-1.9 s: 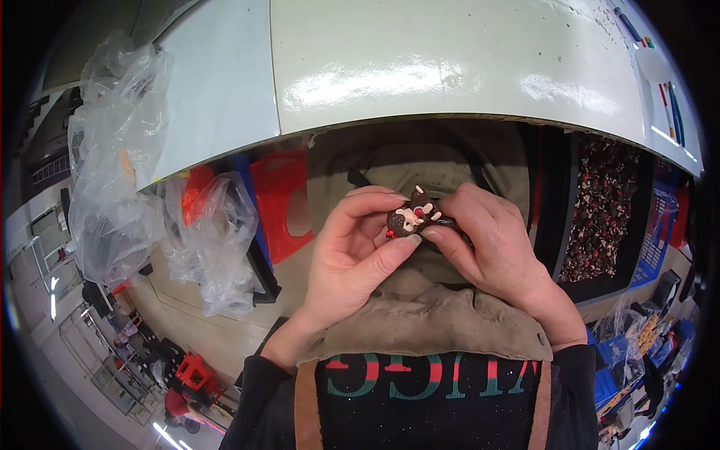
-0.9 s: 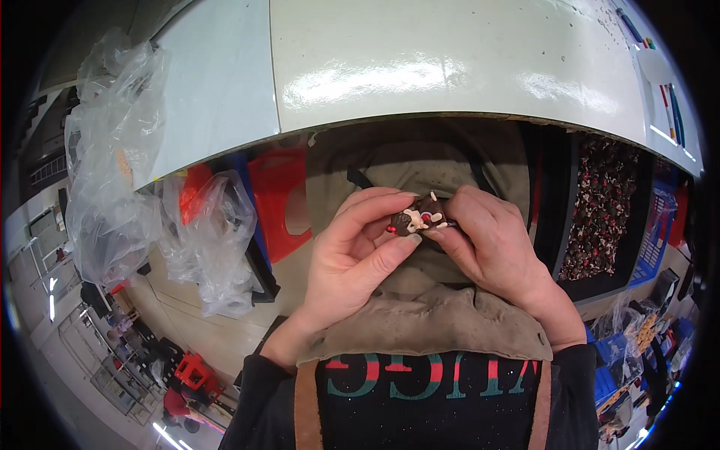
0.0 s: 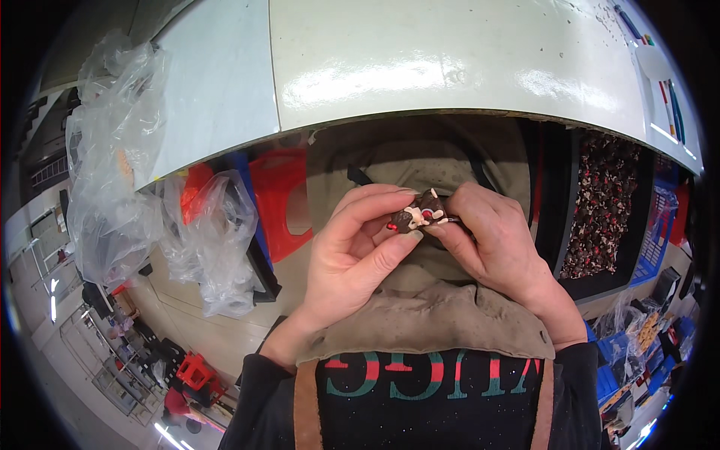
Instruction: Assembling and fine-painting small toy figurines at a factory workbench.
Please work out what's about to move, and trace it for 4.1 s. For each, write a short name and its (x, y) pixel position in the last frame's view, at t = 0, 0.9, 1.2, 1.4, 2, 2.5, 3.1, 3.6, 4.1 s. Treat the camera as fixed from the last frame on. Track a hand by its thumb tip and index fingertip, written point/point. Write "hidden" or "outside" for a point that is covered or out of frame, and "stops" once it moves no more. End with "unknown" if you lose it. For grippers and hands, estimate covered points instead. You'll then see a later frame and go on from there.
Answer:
small brown and red doll figurine: (417, 214) (416, 210) (419, 210) (417, 212) (419, 216) (419, 215) (407, 195) (413, 201) (416, 204)
black craft knife: (452, 220) (479, 214) (480, 217) (476, 222) (467, 226) (470, 223) (473, 201) (449, 208) (448, 210)
left hand: (405, 245)/(406, 197) (397, 218)/(408, 183) (403, 225)/(412, 184) (407, 229)/(413, 186) (409, 236)/(414, 192) (410, 235)/(416, 194) (395, 214)/(390, 174) (407, 230)/(398, 176) (411, 234)/(404, 182)
right hand: (430, 229)/(457, 221) (434, 235)/(441, 188) (434, 236)/(442, 193) (434, 236)/(440, 198) (434, 235)/(439, 203) (435, 236)/(441, 201) (453, 216)/(453, 189) (437, 218)/(440, 207) (431, 219)/(439, 212)

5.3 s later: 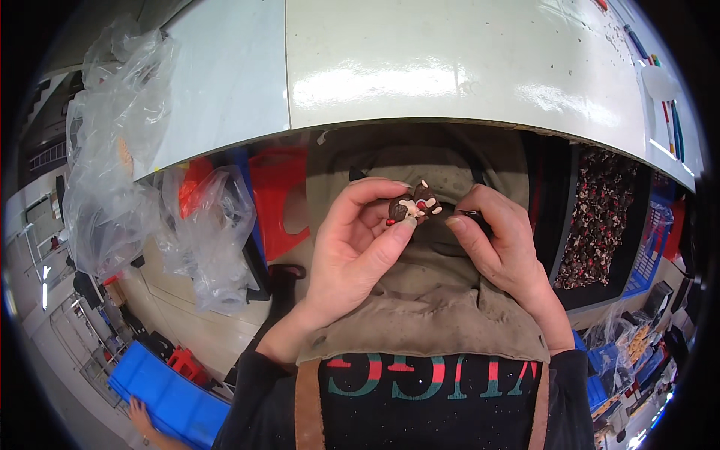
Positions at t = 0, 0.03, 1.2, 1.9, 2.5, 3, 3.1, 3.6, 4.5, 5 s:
small brown and red doll figurine: (414, 206) (413, 206) (363, 224) (355, 217) (361, 219) (373, 229) (368, 231) (370, 232) (374, 229) (407, 236)
black craft knife: (470, 215) (470, 214) hidden (554, 53) (559, 57) (530, 171) (486, 211) (441, 238) (424, 231) (451, 248)
left hand: (404, 232)/(397, 186) (404, 231)/(398, 185) (332, 223)/(366, 182) (325, 213)/(360, 163) (328, 209)/(370, 159) (336, 207)/(383, 179) (335, 206)/(382, 182) (335, 207)/(384, 184) (338, 196)/(386, 189) (384, 203)/(423, 202)
right hand: (444, 225)/(461, 219) (445, 223)/(462, 218) (572, 81)/(564, 76) (540, 47)/(539, 30) (560, 62)/(559, 40) (537, 185)/(528, 152) (499, 223)/(486, 185) (452, 258)/(434, 220) (442, 248)/(414, 216) (466, 264)/(450, 234)

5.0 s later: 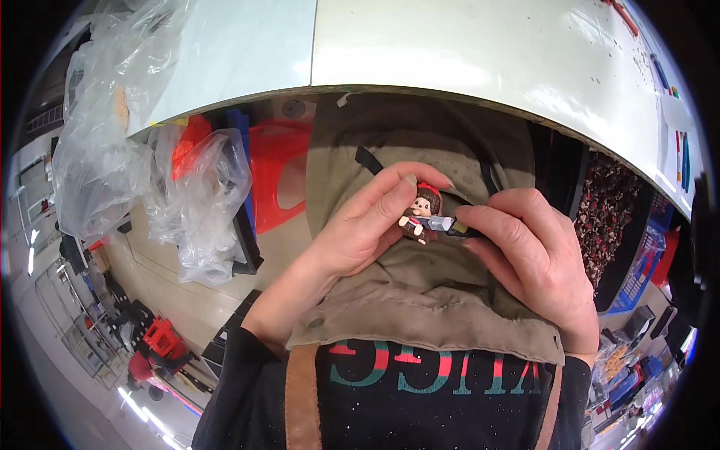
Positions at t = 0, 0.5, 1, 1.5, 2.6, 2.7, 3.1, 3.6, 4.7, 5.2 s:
left hand: (405, 174)/(440, 180) (418, 176)/(449, 188) (421, 177)/(452, 191) stops

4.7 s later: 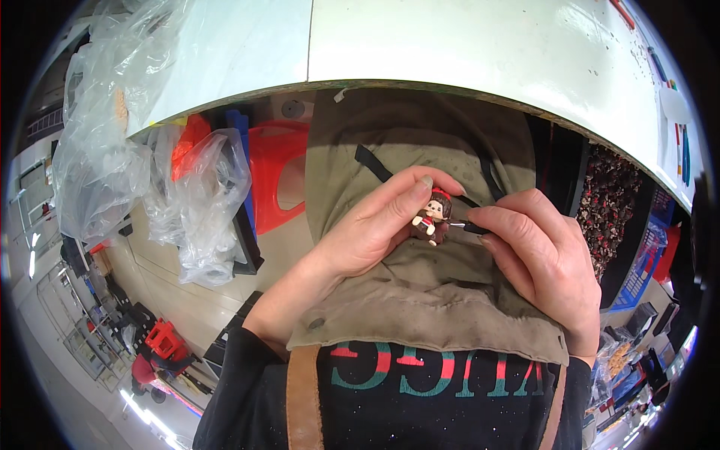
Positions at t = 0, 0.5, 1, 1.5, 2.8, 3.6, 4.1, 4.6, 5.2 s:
small brown and red doll figurine: (433, 216) (434, 216) (435, 216) (431, 216) (426, 196) (434, 207) (439, 212) stops
black craft knife: (475, 228) (475, 229) (475, 229) hidden (587, 44) stops
red-handled paintbrush: (677, 138) (677, 138) (677, 138) (677, 138) hidden (689, 221) (549, 212) (537, 208) (522, 222)
left hand: (423, 174)/(455, 190) (423, 174)/(455, 190) (426, 174)/(457, 190) (422, 175)/(454, 188) (412, 196)/(438, 158) (432, 243)/(462, 179) (443, 248)/(464, 184) stops

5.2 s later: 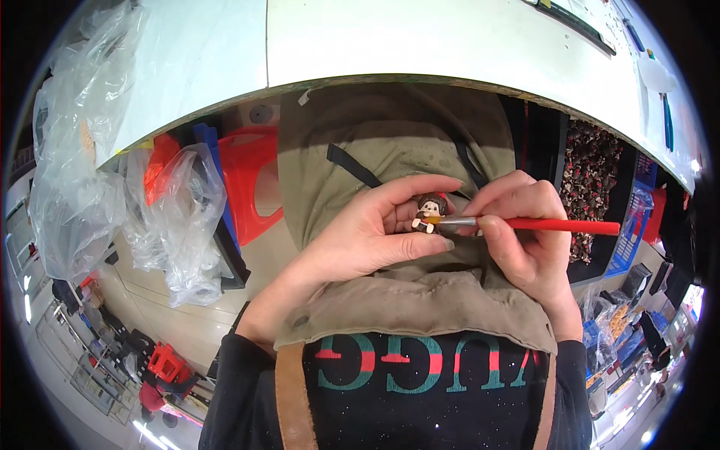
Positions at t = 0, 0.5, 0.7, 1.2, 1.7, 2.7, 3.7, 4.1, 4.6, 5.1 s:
small brown and red doll figurine: (429, 214) (427, 212) (427, 212) (428, 215) (424, 213) (422, 213) (421, 207) (419, 202) stops
red-handled paintbrush: (526, 224) (529, 217) (541, 212) (531, 233) (523, 230) (529, 233) (523, 217) (528, 203) (524, 197) (530, 200)
left hand: (439, 250)/(452, 184) (438, 248)/(450, 182) (438, 248)/(450, 183) (438, 250)/(450, 184) (434, 246)/(446, 181) (437, 246)/(447, 179) (435, 237)/(443, 172) (434, 233)/(440, 167) stops
right hand: (472, 222)/(490, 211) (480, 214)/(496, 209) (509, 203)/(516, 198) (477, 221)/(499, 218) (469, 225)/(491, 220) (476, 228)/(496, 220) (483, 206)/(493, 205) (491, 193)/(501, 195) (480, 194)/(496, 188) (493, 196)/(504, 191)

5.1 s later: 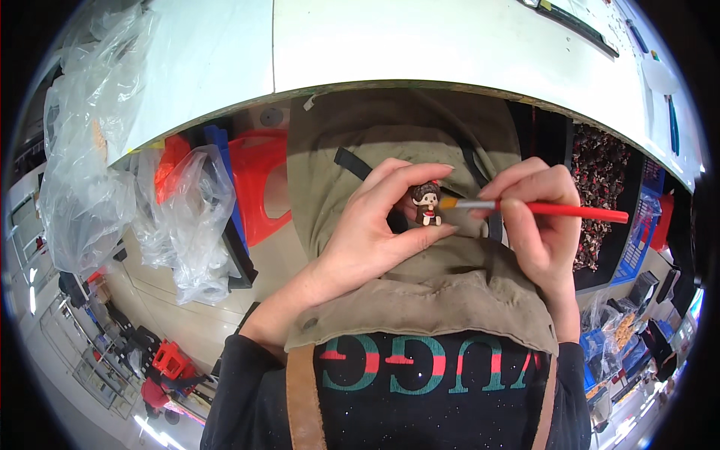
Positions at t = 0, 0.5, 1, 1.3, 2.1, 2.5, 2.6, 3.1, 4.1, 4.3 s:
small brown and red doll figurine: (426, 204) (423, 201) (425, 193) (422, 186) (408, 176) (414, 174) (418, 174) (421, 172) (426, 180) (428, 180)
red-handled paintbrush: (536, 208) (528, 214) (547, 205) (595, 204) (667, 152) (670, 145) (672, 137) (673, 108) stops
left hand: (440, 234)/(445, 173) (436, 232)/(440, 168) (436, 228)/(439, 158) (432, 212)/(436, 146) (386, 160)/(423, 133) (384, 160)/(428, 139) (387, 160)/(424, 132) (402, 153)/(432, 131) (400, 149)/(454, 158) (398, 149)/(458, 161)
right hand: (499, 203)/(510, 199) (495, 205)/(503, 203) (524, 192)/(524, 192) (582, 187)/(576, 188) (658, 154)/(658, 146) (660, 146)/(660, 141) (665, 137)/(664, 131) (640, 163)/(644, 139) (445, 200)/(446, 154) (446, 200)/(449, 156)

